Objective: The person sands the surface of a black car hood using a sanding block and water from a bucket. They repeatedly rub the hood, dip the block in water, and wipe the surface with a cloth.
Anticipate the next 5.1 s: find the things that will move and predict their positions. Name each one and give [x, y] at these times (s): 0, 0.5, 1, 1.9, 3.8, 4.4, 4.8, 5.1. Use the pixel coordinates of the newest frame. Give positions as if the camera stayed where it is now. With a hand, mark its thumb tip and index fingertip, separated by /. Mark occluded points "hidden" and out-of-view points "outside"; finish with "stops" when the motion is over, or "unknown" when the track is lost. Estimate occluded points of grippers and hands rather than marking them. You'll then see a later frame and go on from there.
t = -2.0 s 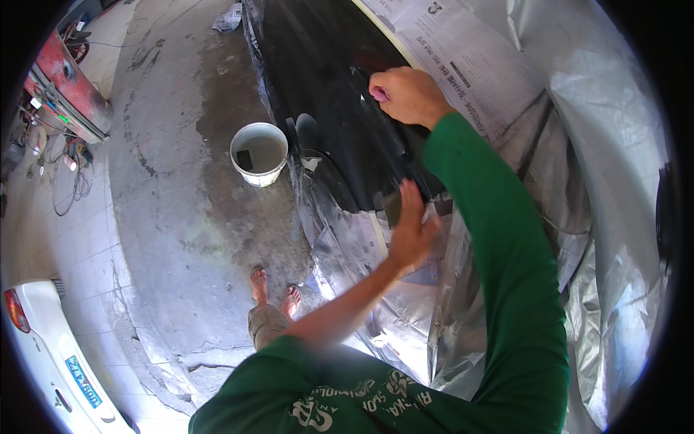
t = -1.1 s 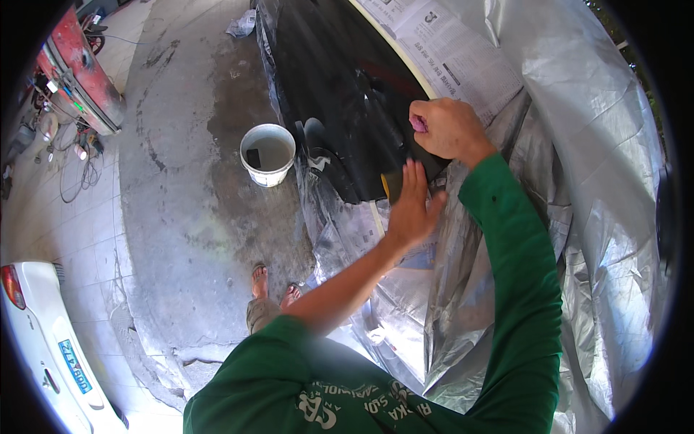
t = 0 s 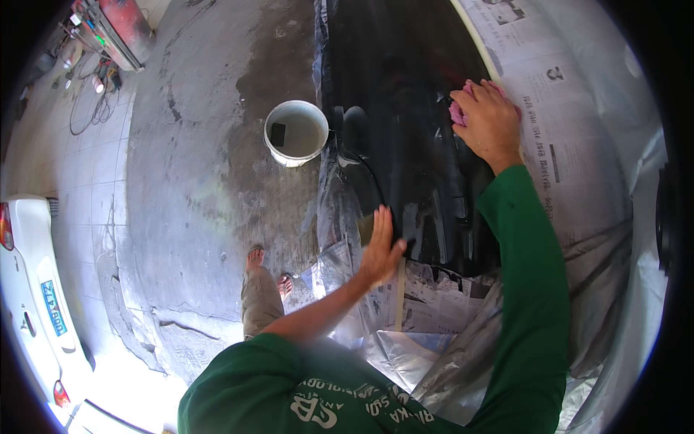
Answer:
pink cloth: [461, 110] [467, 116] [470, 119] [478, 127] [471, 121] [465, 116] [463, 111] [453, 99]
yellow sanding block with olive sandpaper: [368, 228] [359, 222] [361, 234] [356, 200] [363, 185] [373, 201] [399, 223] [376, 92]
left hand: [402, 229]/[382, 200] [383, 217]/[370, 201] [389, 228]/[370, 209] [387, 198]/[368, 185] [390, 165]/[370, 162] [417, 214]/[395, 183] [432, 261]/[428, 216] [412, 100]/[399, 77]
right hand: [464, 123]/[458, 93] [469, 127]/[462, 96] [472, 127]/[464, 98] [479, 137]/[468, 104] [469, 129]/[461, 109] [462, 118]/[461, 101] [457, 111]/[462, 103] [445, 102]/[451, 98]

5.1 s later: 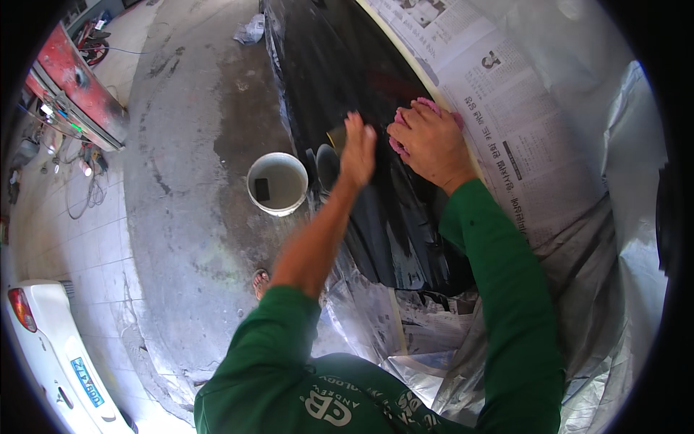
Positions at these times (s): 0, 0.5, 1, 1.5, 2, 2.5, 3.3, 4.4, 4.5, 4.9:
pink cloth: [403, 132] [409, 135] [412, 137] [404, 132] [421, 142] [417, 136] [414, 140] [281, 220] [280, 217] [263, 220]
yellow sanding block with olive sandpaper: [338, 139] [357, 146] [365, 146] [338, 98] [336, 80] [352, 103] hidden hidden hidden hidden
left hand: [373, 138]/[357, 118] [385, 144]/[372, 122] [395, 140]/[380, 118] [357, 70]/[348, 67] [355, 63]/[351, 59] [390, 109]/[370, 85] [200, 315]/[190, 307] [272, 194]/[300, 211] [269, 190]/[296, 207] [260, 195]/[280, 208]
right hand: [397, 138]/[401, 132] [404, 138]/[407, 131] [411, 140]/[406, 128] [400, 137]/[398, 125] [414, 152]/[411, 139] [410, 150]/[406, 135] [407, 172]/[394, 141] [427, 406]/[428, 381] [425, 411]/[427, 386] [417, 414]/[419, 393]

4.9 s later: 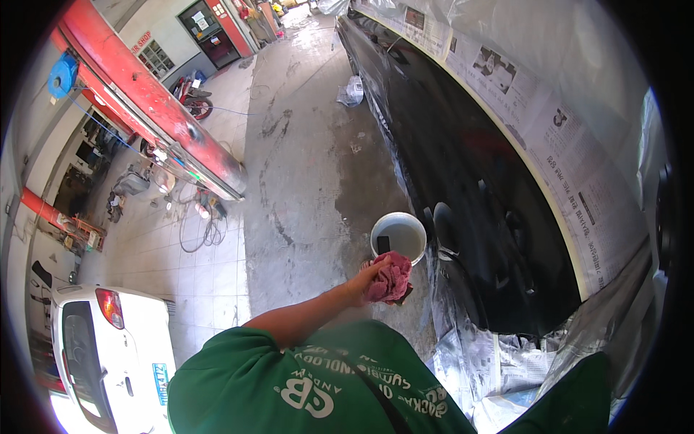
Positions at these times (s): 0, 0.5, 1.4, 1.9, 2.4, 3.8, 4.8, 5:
pink cloth: [389, 277] [379, 286] [362, 279] [412, 241] [406, 260] [422, 190] [532, 227] [529, 227]
yellow sanding block with olive sandpaper: hidden hidden hidden hidden [380, 247] [375, 188] [466, 196] [414, 122]
left hand: [387, 256]/[403, 266] [379, 271]/[390, 275] [362, 262]/[372, 257] [408, 235]/[415, 224] [403, 266]/[407, 244] [371, 189]/[373, 180] [495, 201]/[476, 182] [433, 112]/[427, 112]
right hand: [496, 414]/[500, 395] [481, 404]/[483, 389] [460, 433]/[454, 427] [461, 292]/[454, 246] [418, 250]/[407, 253] [421, 180]/[424, 178] [528, 238]/[535, 214] [528, 234]/[531, 214]

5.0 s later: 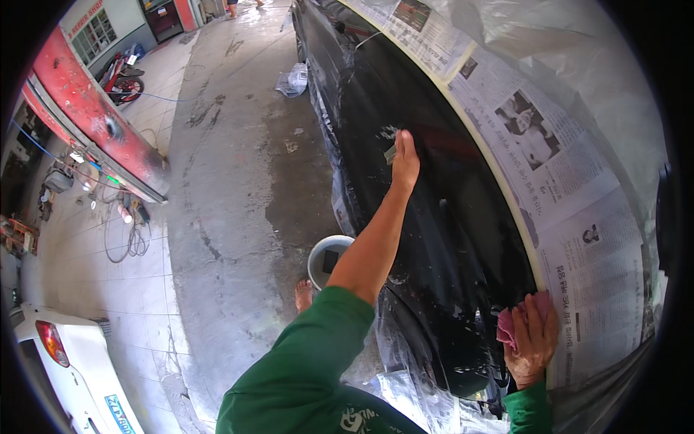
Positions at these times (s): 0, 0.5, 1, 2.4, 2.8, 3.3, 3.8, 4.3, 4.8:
pink cloth: [514, 323] [499, 300] [504, 301] [501, 302] [504, 301] [506, 305] [507, 302] [503, 298] [502, 298]
yellow sanding block with olive sandpaper: [391, 154] [410, 179] [410, 192] [396, 222] [396, 222] [416, 282] [435, 324] [430, 278] [419, 191]
left hand: [422, 148]/[409, 141] [434, 158]/[422, 150] [440, 184]/[425, 171] [425, 219]/[406, 205] [426, 219]/[406, 204] [451, 309]/[433, 271] [458, 351]/[455, 314] [471, 309]/[454, 270] [460, 191]/[433, 172]
right hand: [512, 330]/[520, 310] [503, 307]/[506, 288] [506, 306]/[508, 290] [505, 306]/[508, 293] [506, 304]/[508, 290] [505, 308]/[509, 291] [506, 307]/[507, 288] stops

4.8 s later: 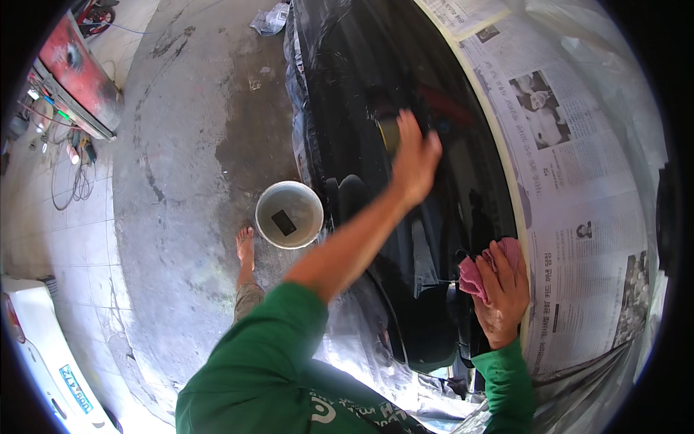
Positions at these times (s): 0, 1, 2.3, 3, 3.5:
yellow sanding block with olive sandpaper: [389, 133] [343, 122] [333, 137] [341, 181] [327, 147]
left hand: [440, 141]/[408, 115] [379, 112]/[356, 98] [358, 122]/[344, 119] [367, 171]/[350, 168] [351, 122]/[337, 128]

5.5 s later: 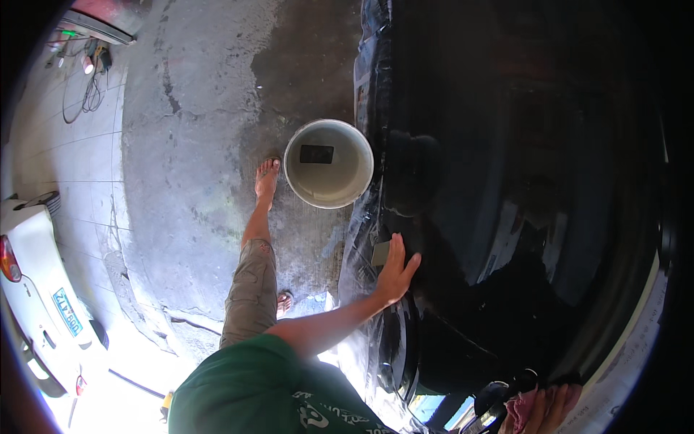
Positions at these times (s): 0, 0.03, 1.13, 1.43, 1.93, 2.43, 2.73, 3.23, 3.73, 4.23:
pink cloth: hidden hidden hidden hidden [523, 407] [529, 393] [527, 391] [527, 390] [536, 381] [532, 384]
yellow sanding block with olive sandpaper: [382, 253] [383, 247] [376, 232] [393, 121] [410, 200] [397, 290] [419, 85] [436, 166] [403, 305] [395, 288]
left hand: [419, 233]/[398, 216] [419, 229]/[399, 214] [405, 224]/[391, 205] [426, 125]/[409, 112] [454, 219]/[431, 176] [432, 323]/[422, 273] [475, 104]/[444, 75] [480, 196]/[459, 147] [437, 318]/[421, 280] [432, 290]/[413, 260]

